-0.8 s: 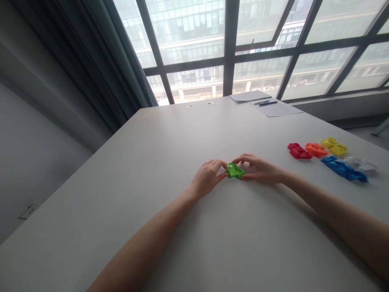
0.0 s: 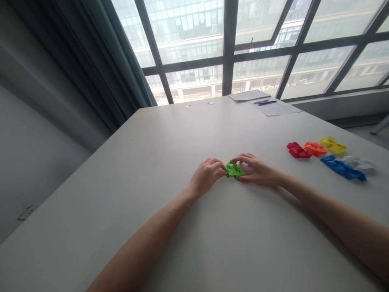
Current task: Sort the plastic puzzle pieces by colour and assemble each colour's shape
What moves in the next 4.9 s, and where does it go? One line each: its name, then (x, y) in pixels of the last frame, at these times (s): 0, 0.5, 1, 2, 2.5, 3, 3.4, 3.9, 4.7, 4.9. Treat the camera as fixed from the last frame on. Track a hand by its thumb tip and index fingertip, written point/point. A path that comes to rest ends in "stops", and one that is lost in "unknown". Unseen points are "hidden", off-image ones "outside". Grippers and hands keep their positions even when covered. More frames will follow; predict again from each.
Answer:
green puzzle piece cluster: (235, 170) (235, 170) (236, 171) (243, 165) stops
right hand: (240, 179)/(231, 164) (239, 180)/(230, 163) (238, 180)/(228, 163) (242, 171)/(234, 158) (244, 160)/(235, 159) (248, 155)/(240, 154) (254, 162)/(245, 160) (242, 199)/(228, 197) (242, 200)/(229, 198) (245, 189)/(235, 180)

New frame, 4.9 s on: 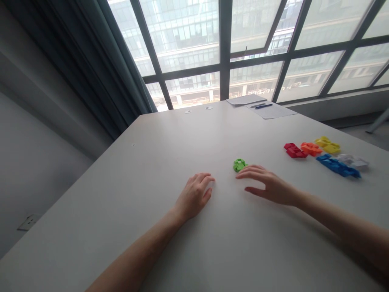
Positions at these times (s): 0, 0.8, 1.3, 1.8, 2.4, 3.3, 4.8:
green puzzle piece cluster: (241, 165) (250, 170) (310, 172) (315, 168) stops
right hand: (246, 189)/(237, 180) (255, 177)/(241, 163) (314, 178)/(297, 164) (319, 176)/(303, 158) (233, 173)/(224, 170) stops

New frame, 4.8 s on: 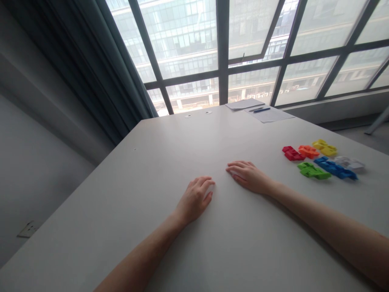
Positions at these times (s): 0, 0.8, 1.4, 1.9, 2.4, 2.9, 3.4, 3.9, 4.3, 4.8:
green puzzle piece cluster: (313, 171) (313, 171) (313, 171) (286, 181) (241, 199) (232, 194) (214, 190) hidden hidden hidden
pile of multicoloured puzzle pieces: (321, 159) (321, 159) (318, 158) (266, 163) (209, 183) (207, 177) (198, 172) (193, 167) (196, 175) (196, 174)
left hand: (209, 192)/(216, 185) (209, 192)/(215, 186) (209, 192)/(215, 185) (208, 192)/(214, 183) (209, 189)/(208, 172) (204, 184)/(205, 172) (193, 177)/(198, 170) (189, 181)/(191, 179) (191, 176)/(189, 160) (185, 174)/(182, 159)
right hand: (234, 176)/(226, 172) (251, 159)/(244, 157) (336, 139)/(329, 138) (263, 141)/(258, 146) (214, 150)/(208, 153) (233, 204)/(226, 180) (200, 165)/(193, 161) (218, 186)/(209, 178) (193, 169)/(189, 163) (191, 174)/(187, 169)

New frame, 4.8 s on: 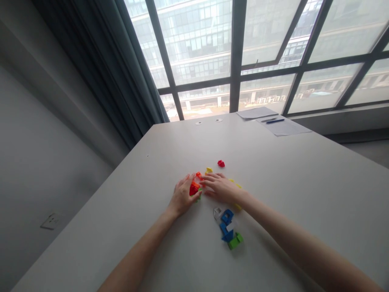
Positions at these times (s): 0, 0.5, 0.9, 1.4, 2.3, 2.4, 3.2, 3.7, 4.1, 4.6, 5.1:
pile of multicoloured puzzle pieces: (214, 200) (225, 204) (223, 202) (221, 202) (223, 201) (224, 199) (218, 196) (216, 197) (208, 194) (211, 192) (202, 194)
left hand: (199, 191)/(195, 175) (213, 193)/(218, 183) (201, 210)/(214, 205) (202, 188)/(206, 176) (219, 231)/(233, 228) (203, 214)/(217, 210) (198, 199)/(200, 185) (183, 197)/(179, 185) (191, 205)/(190, 190) (200, 210)/(201, 190) (192, 207)/(185, 187)
right hand: (205, 192)/(200, 186) (231, 192)/(224, 190) (221, 180)/(214, 177) (234, 219)/(222, 207) (225, 181)/(220, 180) (232, 186)/(227, 185) (232, 197)/(225, 190) (243, 231)/(234, 208) (218, 191)/(213, 182) (236, 191)/(233, 179) (215, 178)/(215, 172)

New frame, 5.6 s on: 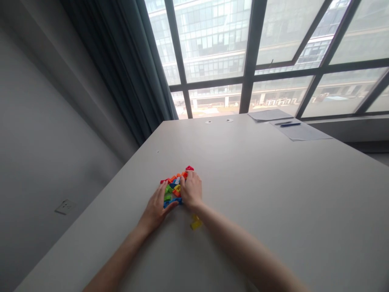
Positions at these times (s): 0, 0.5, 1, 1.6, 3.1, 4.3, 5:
pile of multicoloured puzzle pieces: (175, 189) (166, 189) (163, 187) (161, 188) (165, 189) stops
left hand: (176, 201)/(169, 182) (194, 235)/(204, 230) (181, 199)/(191, 189) (195, 180)/(195, 171) (224, 224)/(231, 212) (146, 179)/(151, 171) (140, 169)/(147, 169)
right hand: (183, 176)/(184, 173) (177, 166)/(178, 162) (226, 174)/(221, 171) (277, 223)/(265, 212) (268, 222)/(256, 210) (268, 223)/(255, 210) (265, 221)/(253, 208)

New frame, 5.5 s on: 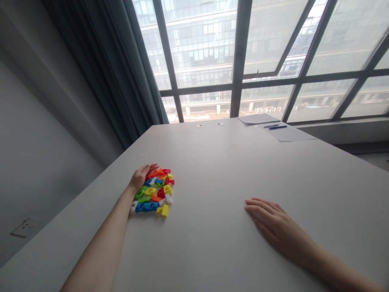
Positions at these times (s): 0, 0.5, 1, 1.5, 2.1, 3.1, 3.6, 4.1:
pile of multicoloured puzzle pieces: (154, 191) (191, 192) (214, 204) (219, 204) (223, 200) stops
left hand: (152, 162)/(157, 166) (196, 159)/(200, 163) (231, 170)/(233, 174) (208, 184)/(214, 179) (219, 230)/(223, 202) (219, 213)/(214, 191) (191, 195)/(195, 186) (187, 195)/(191, 188)
right hand: (256, 221)/(245, 211) (256, 219)/(245, 210) (261, 215)/(250, 208) (255, 187)/(249, 179) (234, 180)/(228, 178) (261, 195)/(252, 188) (260, 193)/(251, 186) (256, 195)/(248, 188)

